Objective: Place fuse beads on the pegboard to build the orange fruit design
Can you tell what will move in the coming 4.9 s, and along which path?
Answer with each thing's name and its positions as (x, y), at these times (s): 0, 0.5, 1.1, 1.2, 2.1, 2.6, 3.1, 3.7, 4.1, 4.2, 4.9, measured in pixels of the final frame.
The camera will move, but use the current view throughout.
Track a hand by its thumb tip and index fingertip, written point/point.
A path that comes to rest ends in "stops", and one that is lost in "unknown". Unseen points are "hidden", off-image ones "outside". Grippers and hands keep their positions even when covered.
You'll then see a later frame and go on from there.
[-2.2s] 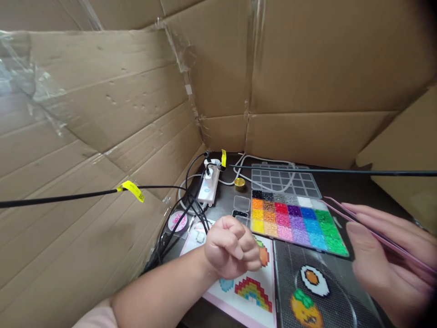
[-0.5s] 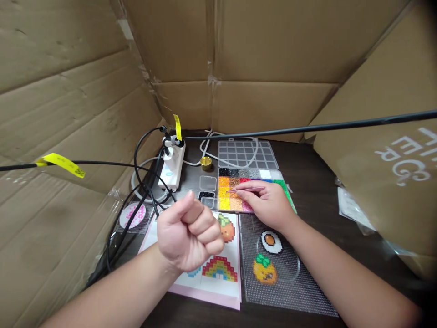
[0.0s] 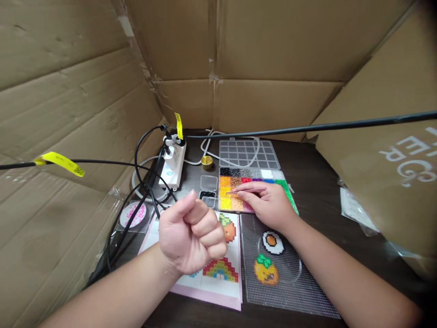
pink tweezers: (249, 190) (248, 191) (252, 187) (261, 186) (324, 315) (320, 317) stops
left hand: (196, 192)/(187, 225) (197, 193)/(189, 224) (199, 194)/(189, 225) (201, 194)/(190, 226) (198, 184)/(186, 218) (201, 187)/(187, 218) (202, 186)/(188, 219) (201, 184)/(188, 220) (197, 181)/(188, 221) stops
right hand: (237, 191)/(233, 192) (236, 192)/(232, 193) (242, 187)/(238, 189) (250, 184)/(246, 185) (308, 302)/(298, 298) (303, 304)/(292, 301) (300, 302)/(289, 296) stops

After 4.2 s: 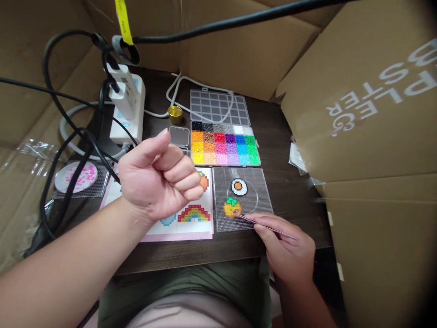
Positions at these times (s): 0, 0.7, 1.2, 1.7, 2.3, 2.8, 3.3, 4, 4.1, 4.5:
pink tweezers: (268, 227) (269, 227) (292, 145) (220, 137) stops
left hand: (164, 122)/(155, 171) (164, 121)/(155, 170) (181, 141)/(156, 174) (180, 174)/(161, 176) stops
right hand: (256, 222)/(249, 219) (257, 222)/(251, 220) (266, 147)/(261, 142) (210, 136)/(208, 138) (210, 138)/(210, 141) stops

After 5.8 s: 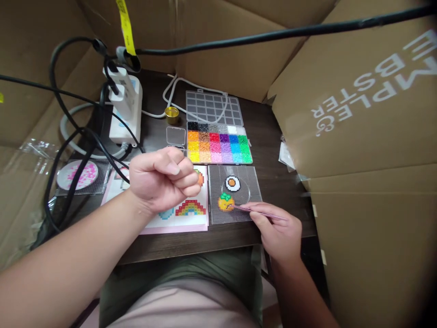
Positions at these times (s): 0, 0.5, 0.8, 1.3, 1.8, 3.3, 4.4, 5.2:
pink tweezers: (261, 212) (258, 215) (258, 215) (257, 214) (278, 196) (215, 139) (238, 124) (266, 208)
right hand: (251, 210)/(246, 209) (247, 212)/(243, 211) (247, 211)/(242, 211) (247, 212)/(242, 210) (264, 193)/(263, 189) (205, 140)/(203, 142) (227, 123)/(223, 126) (258, 205)/(256, 202)

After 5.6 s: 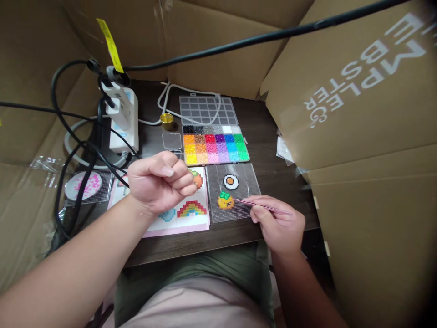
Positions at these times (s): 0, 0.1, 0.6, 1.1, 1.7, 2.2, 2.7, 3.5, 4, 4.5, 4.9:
pink tweezers: (265, 206) (265, 209) (258, 210) stops
left hand: (173, 172)/(156, 172) (175, 169)/(156, 171) (177, 164)/(158, 171) (176, 151)/(158, 172) (174, 150)/(157, 173) (177, 159)/(158, 173) (177, 161)/(157, 173) (176, 152)/(157, 174) (176, 157)/(156, 173) (176, 149)/(157, 173) (176, 148)/(157, 173)
right hand: (253, 204)/(249, 202) (251, 207)/(246, 205) (247, 207)/(241, 208) (247, 207)/(241, 207) (246, 207)/(240, 207) (246, 207)/(239, 208) (246, 208)/(240, 208) (245, 208)/(239, 209) (245, 208)/(239, 208) (246, 212)/(242, 214) (247, 209)/(242, 212)

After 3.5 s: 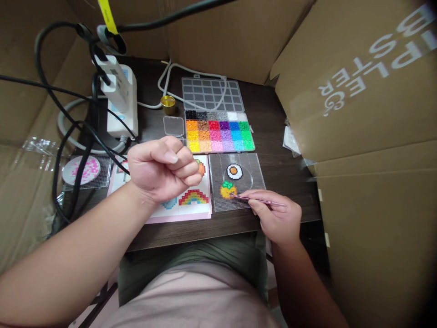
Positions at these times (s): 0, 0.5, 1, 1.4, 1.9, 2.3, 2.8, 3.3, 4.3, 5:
pink tweezers: (261, 200) (261, 201) (260, 203) (262, 201) (262, 200) (262, 200) (295, 152) (215, 124) (214, 128) (212, 128)
left hand: (180, 135)/(158, 159) (180, 141)/(158, 158) (179, 132)/(158, 158) (179, 130)/(158, 158) (183, 136)/(158, 158) (181, 143)/(158, 158) (177, 156)/(159, 161) (173, 126)/(159, 159) (173, 125)/(157, 160) (165, 122)/(151, 154)
right hand: (249, 198)/(243, 198) (249, 198)/(243, 198) (250, 201)/(246, 203) (251, 199)/(246, 201) (250, 197)/(244, 197) (251, 197)/(246, 199) (272, 154)/(271, 148) (204, 124)/(202, 126) (204, 126)/(202, 130) (203, 130)/(200, 131)

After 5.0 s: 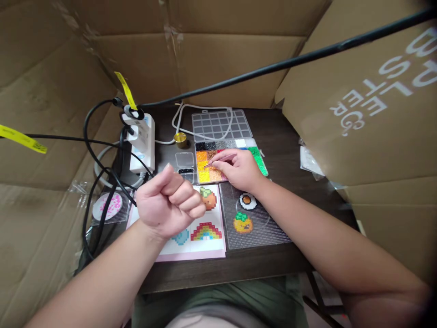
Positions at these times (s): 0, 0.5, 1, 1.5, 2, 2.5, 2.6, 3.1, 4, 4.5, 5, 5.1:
pink tweezers: (220, 160) (221, 161) (221, 159) (221, 159) (221, 159) (221, 160) (221, 159) (224, 158) (222, 159) (223, 158) (271, 129) (278, 138)
left hand: (175, 165)/(163, 196) (159, 154)/(158, 194) (153, 154)/(157, 194) (159, 153)/(158, 194) (157, 153)/(158, 194) (165, 158)/(158, 194) (165, 157)/(157, 194) (167, 165)/(158, 194) (168, 165)/(159, 195) (167, 162)/(159, 195) (159, 156)/(155, 192) (159, 155)/(155, 193)
right hand: (211, 163)/(209, 164) (213, 162)/(211, 163) (212, 160)/(209, 160) (213, 160)/(210, 160) (214, 160)/(211, 159) (213, 160)/(211, 160) (212, 159)/(210, 160) (213, 158)/(212, 160) (212, 160)/(211, 162) (212, 159)/(212, 160) (251, 128)/(248, 133) (255, 138)/(251, 140)

